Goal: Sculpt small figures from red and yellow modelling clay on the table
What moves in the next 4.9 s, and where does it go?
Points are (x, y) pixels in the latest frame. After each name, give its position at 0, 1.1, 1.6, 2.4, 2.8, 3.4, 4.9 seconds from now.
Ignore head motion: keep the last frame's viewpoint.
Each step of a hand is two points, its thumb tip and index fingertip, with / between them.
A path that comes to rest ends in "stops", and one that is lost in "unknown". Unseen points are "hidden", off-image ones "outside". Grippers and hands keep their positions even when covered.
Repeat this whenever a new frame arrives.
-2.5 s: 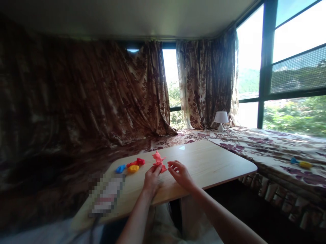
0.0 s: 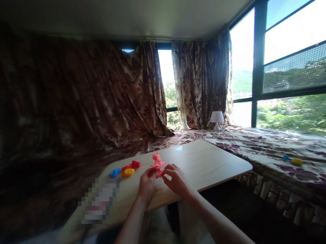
red clay figure: (159, 165) (162, 170) (166, 172) (166, 172) (166, 172) (167, 174) (163, 169)
left hand: (160, 170)/(159, 169) (162, 178)/(161, 178) (166, 180)/(165, 177) unknown
right hand: (165, 177)/(161, 175) (164, 169)/(165, 169) (167, 167)/(169, 172) (164, 167)/(169, 173) (163, 167)/(164, 170) (166, 168)/(165, 167) (169, 170)/(167, 171)

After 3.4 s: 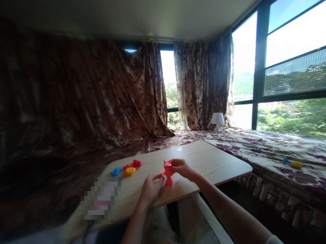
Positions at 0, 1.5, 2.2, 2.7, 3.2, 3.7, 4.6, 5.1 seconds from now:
red clay figure: (168, 173) (164, 168) (163, 169) (164, 170) (164, 171) (161, 168) (164, 169) (164, 170)
right hand: (168, 167)/(166, 167) (170, 169)/(168, 170) (170, 167)/(169, 174) (168, 168)/(167, 173) (168, 163)/(169, 172) (168, 170)/(165, 170) (165, 173)/(163, 172) (166, 175)/(164, 175)

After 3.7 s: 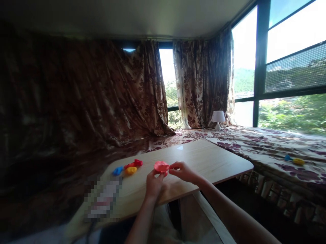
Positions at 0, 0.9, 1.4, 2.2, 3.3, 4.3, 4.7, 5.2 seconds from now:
left hand: (166, 170)/(165, 169) (158, 166)/(162, 165) (163, 167)/(163, 168) (163, 168)/(164, 164) (158, 165)/(163, 168) (164, 164)/(166, 171) (158, 163)/(161, 172) (162, 165)/(162, 173)
right hand: (168, 169)/(166, 170) (165, 172)/(164, 172) (167, 174)/(164, 174) (167, 173)/(167, 177) stops

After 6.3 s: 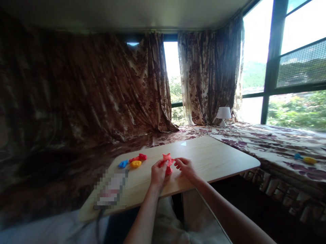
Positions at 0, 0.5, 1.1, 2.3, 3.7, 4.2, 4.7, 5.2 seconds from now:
red clay figure: (168, 163) (169, 164) (171, 164) (172, 166) (170, 165) (168, 164) (169, 162) (197, 147)
right hand: (176, 161)/(173, 164) (175, 161)/(174, 165) (177, 157)/(176, 167) (175, 160)/(178, 168) (175, 160)/(177, 169) (174, 161)/(173, 170) (170, 169)/(170, 171) (198, 151)/(197, 154)

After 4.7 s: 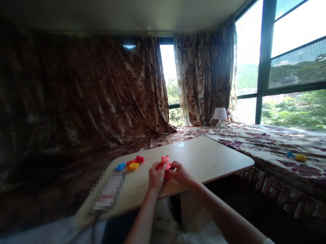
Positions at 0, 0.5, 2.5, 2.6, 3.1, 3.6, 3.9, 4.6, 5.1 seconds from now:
red clay figure: (166, 164) (194, 148) (206, 146) (206, 143) (202, 141) (198, 139) stops
right hand: (167, 170)/(167, 172) (194, 151)/(193, 154) (207, 151)/(206, 151) (206, 148)/(206, 149) unknown

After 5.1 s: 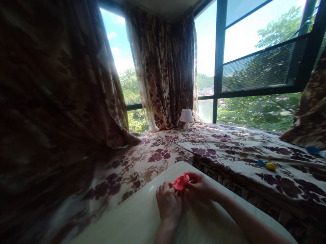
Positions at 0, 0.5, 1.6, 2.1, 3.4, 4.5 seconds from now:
right hand: (182, 185)/(180, 182) (184, 183)/(180, 175) unknown

